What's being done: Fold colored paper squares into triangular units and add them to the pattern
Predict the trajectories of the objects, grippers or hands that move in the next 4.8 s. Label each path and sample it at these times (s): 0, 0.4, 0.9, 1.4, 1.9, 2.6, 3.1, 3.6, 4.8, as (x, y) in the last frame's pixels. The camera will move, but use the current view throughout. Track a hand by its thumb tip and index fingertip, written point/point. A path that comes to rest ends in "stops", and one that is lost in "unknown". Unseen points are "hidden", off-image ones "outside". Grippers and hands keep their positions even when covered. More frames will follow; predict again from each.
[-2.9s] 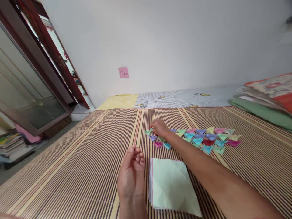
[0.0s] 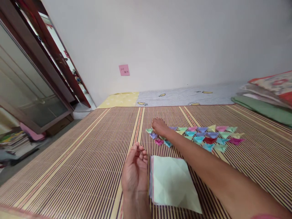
left hand: (136, 147)/(138, 143) (136, 146)/(138, 144) (136, 146)/(138, 144) (137, 146)/(139, 144) (137, 146)/(139, 143) (136, 146)/(138, 144) (125, 148)/(126, 145) (127, 147)/(127, 145) (133, 147)/(133, 145)

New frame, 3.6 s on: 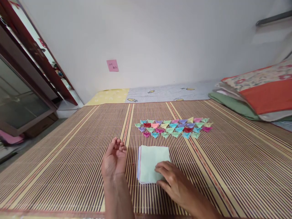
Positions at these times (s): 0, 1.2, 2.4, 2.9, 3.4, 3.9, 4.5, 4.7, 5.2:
pale green paper square: (154, 164) (154, 163) (161, 140) (175, 138) (169, 137) (167, 130) (165, 129) (164, 130) (168, 137)
left hand: (116, 140)/(115, 139) (121, 140)/(121, 138) (152, 139)/(152, 135) (154, 138)/(151, 145) (151, 137)/(148, 143) (150, 138)/(146, 143) (158, 136)/(151, 134) (162, 136)/(155, 135) (152, 132)/(154, 132)
right hand: (161, 183)/(154, 176) (161, 179)/(155, 179) (172, 134)/(167, 133) (183, 134)/(182, 142) (181, 133)/(178, 137) (181, 133)/(179, 139) (176, 134)/(177, 130) (173, 135)/(176, 125) (176, 137)/(175, 142)

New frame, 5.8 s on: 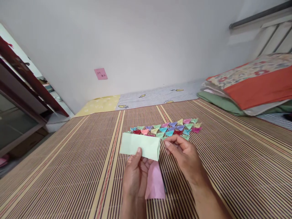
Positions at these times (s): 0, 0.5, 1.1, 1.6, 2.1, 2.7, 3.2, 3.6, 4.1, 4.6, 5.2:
pale green paper square: (141, 146) (142, 149) (146, 142) (144, 143) (143, 143) (134, 147) (139, 146) (152, 147) (164, 142) (160, 152) (156, 150)
left hand: (144, 146)/(143, 144) (147, 148)/(146, 146) (152, 148)/(156, 148) (152, 148)/(153, 146) (151, 147)/(148, 144) (142, 146)/(137, 144) (149, 148)/(145, 153) (162, 152)/(159, 158) (156, 149)/(164, 163) (159, 152)/(159, 151) (156, 151)/(157, 154)
right hand: (165, 142)/(164, 144) (162, 154)/(154, 150) (162, 145)/(164, 152) (159, 145)/(163, 153) (159, 146)/(162, 154) (158, 148)/(158, 147) (154, 151)/(158, 160) (160, 147)/(165, 157) (171, 143)/(175, 151) (171, 148)/(168, 137) (168, 158)/(164, 163)

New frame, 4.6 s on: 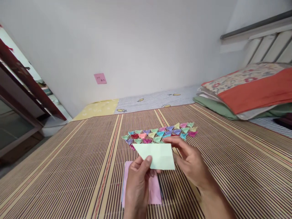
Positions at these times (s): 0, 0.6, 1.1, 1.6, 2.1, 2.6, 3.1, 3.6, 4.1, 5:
pale green paper square: (156, 156) (153, 154) (152, 151) (150, 151) (150, 150) (148, 159) (147, 160) (139, 157) (149, 161) (155, 167)
left hand: (155, 156)/(155, 155) (152, 155)/(154, 158) (156, 156)/(158, 155) (154, 155)/(155, 156) (153, 155)/(153, 155) (148, 154)/(145, 152) (148, 154)/(146, 151) (140, 152)/(138, 152) (154, 162)/(148, 153) (151, 161)/(151, 157)
right hand: (167, 152)/(164, 141) (164, 162)/(160, 166) (159, 151)/(163, 155) (161, 150)/(163, 153) (155, 150)/(157, 152) (158, 149)/(162, 158) (155, 148)/(157, 156) (143, 172)/(147, 178) (159, 156)/(159, 159) (154, 161)/(156, 165)

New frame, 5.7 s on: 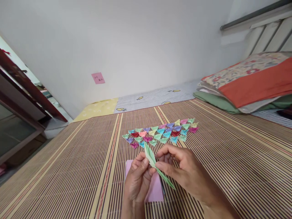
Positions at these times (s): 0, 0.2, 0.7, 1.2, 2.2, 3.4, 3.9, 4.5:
pale green paper square: (156, 165) (156, 165) (156, 165) (156, 166) (163, 168) (161, 163) (157, 157) (151, 168)
left hand: (151, 159)/(149, 156) (150, 159)/(149, 157) (151, 159)/(149, 156) (150, 159)/(150, 157) (157, 159)/(157, 158) (148, 153)/(150, 157) (151, 154)/(155, 169) (150, 156)/(151, 156)
right hand: (156, 162)/(158, 163) (157, 161)/(157, 164) (156, 162)/(156, 165) (154, 161)/(156, 165) (164, 160)/(159, 158) (156, 161)/(155, 159) (160, 148)/(160, 155) (154, 156)/(145, 156)

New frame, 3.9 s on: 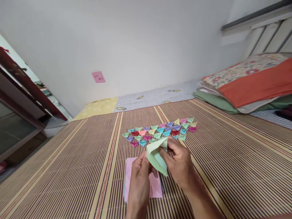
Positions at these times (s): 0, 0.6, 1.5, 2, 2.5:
pale green paper square: (157, 155) (151, 165) (148, 159) (152, 161) (153, 161)
left hand: (151, 151)/(155, 166) (150, 153)/(151, 153) (143, 152)/(143, 153) (151, 155)/(149, 160) (153, 155)/(151, 161)
right hand: (160, 146)/(159, 153) (154, 153)/(144, 153) (153, 161)/(158, 168) (155, 151)/(154, 152) (160, 150)/(156, 153)

